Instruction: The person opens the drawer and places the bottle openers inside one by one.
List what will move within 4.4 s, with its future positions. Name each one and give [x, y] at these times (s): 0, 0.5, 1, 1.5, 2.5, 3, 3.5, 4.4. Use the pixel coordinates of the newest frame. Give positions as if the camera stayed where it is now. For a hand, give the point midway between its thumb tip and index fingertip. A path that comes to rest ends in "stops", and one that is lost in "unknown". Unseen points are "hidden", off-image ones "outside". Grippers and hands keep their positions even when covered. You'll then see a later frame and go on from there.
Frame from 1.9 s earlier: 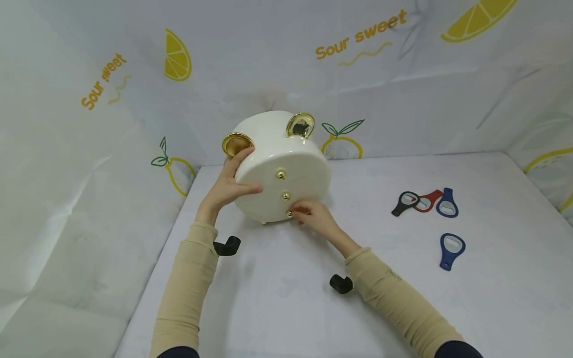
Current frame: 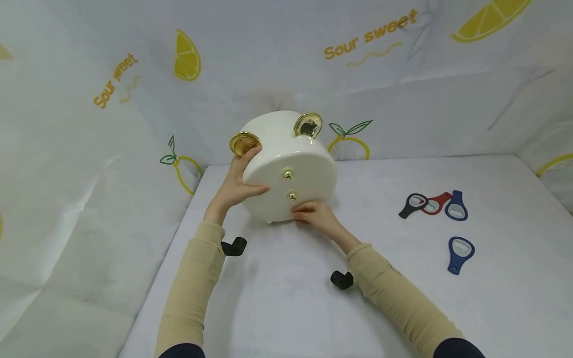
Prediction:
cream drawer with gold knob: [288, 212] [292, 212] [299, 226] [302, 232] stops
blue bottle opener: [459, 254] [459, 254] [459, 254] [459, 254] [459, 254] hidden hidden [436, 246]
right hand: [299, 215] [302, 220] [311, 244] [314, 258] [378, 246] [442, 253] unknown

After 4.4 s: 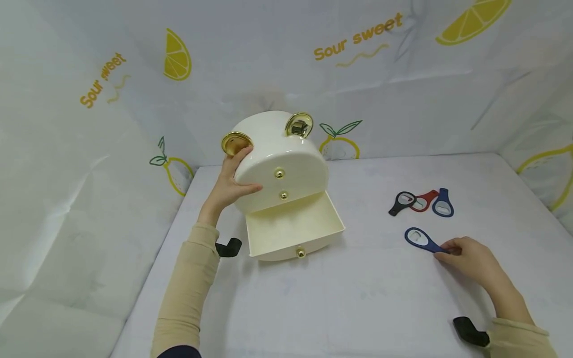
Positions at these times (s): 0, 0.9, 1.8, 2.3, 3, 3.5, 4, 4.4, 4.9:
blue bottle opener: [424, 242] [381, 208] [309, 217] [296, 228] [293, 233] stops
black bottle opener: [402, 202] [402, 202] [402, 202] [402, 202] [402, 202] [402, 202] [402, 201] [402, 200] [381, 203]
right hand: [448, 254] [407, 210] [322, 211] [311, 223] [310, 223] [329, 207] [386, 200] [399, 208] [404, 209]

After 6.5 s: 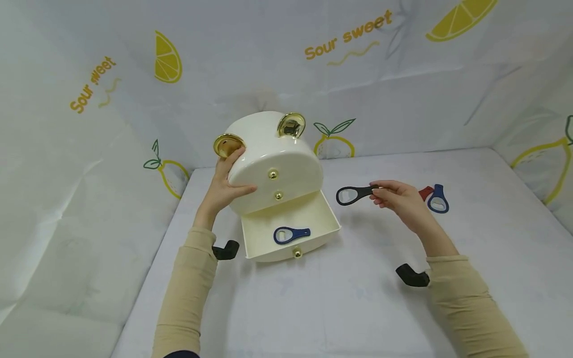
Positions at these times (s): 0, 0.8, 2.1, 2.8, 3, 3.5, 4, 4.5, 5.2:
black bottle opener: [354, 194] [308, 210] [284, 223] stops
blue bottle opener: [438, 200] [438, 200] [438, 200] [438, 200] [438, 200] [438, 199] [439, 198] [441, 201] [403, 190]
right hand: [379, 189] [323, 206] [310, 209] [360, 196] [391, 192] [445, 197] [449, 205] [452, 209] [412, 197]

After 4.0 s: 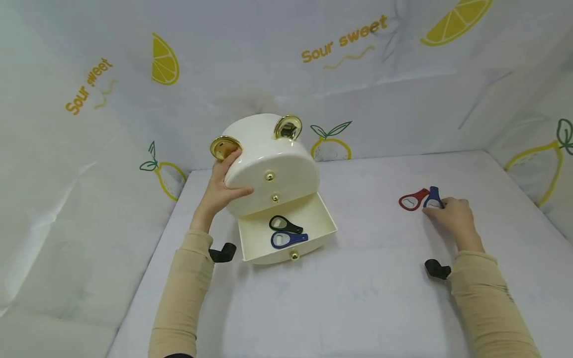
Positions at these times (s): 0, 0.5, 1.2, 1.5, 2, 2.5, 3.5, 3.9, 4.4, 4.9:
blue bottle opener: [434, 200] [436, 202] [398, 191] [365, 195] [325, 207] [300, 216] [287, 226] stops
right hand: [443, 207] [447, 210] [408, 199] [378, 203] [337, 215] [310, 224] [297, 226] [299, 220] [344, 201] [404, 197]

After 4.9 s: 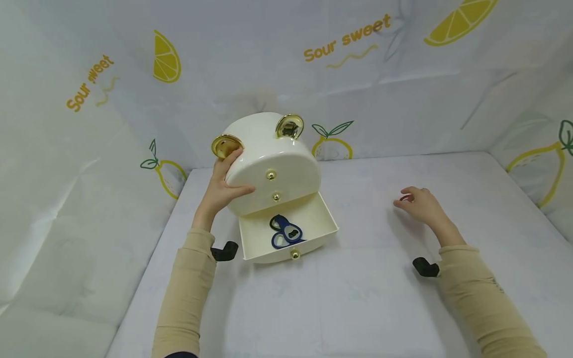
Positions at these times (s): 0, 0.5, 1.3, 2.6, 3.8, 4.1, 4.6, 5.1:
red bottle opener: [409, 199] [412, 199] [406, 201] [365, 199] [297, 220] stops
right hand: [405, 197] [412, 201] [417, 206] [377, 207] [307, 222] [305, 221] [305, 223] [303, 255]

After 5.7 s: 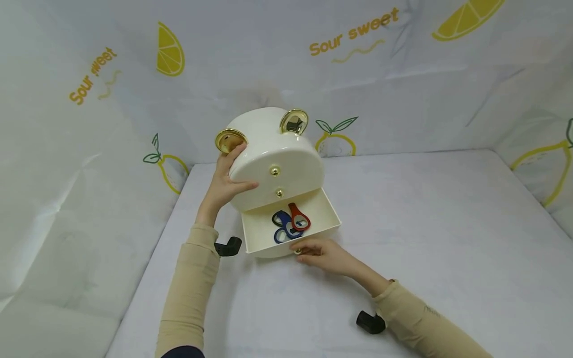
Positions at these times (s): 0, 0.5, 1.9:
cream drawer with gold knob: [291, 230] [288, 225] [276, 207]
right hand: [300, 255] [294, 246] [286, 210]

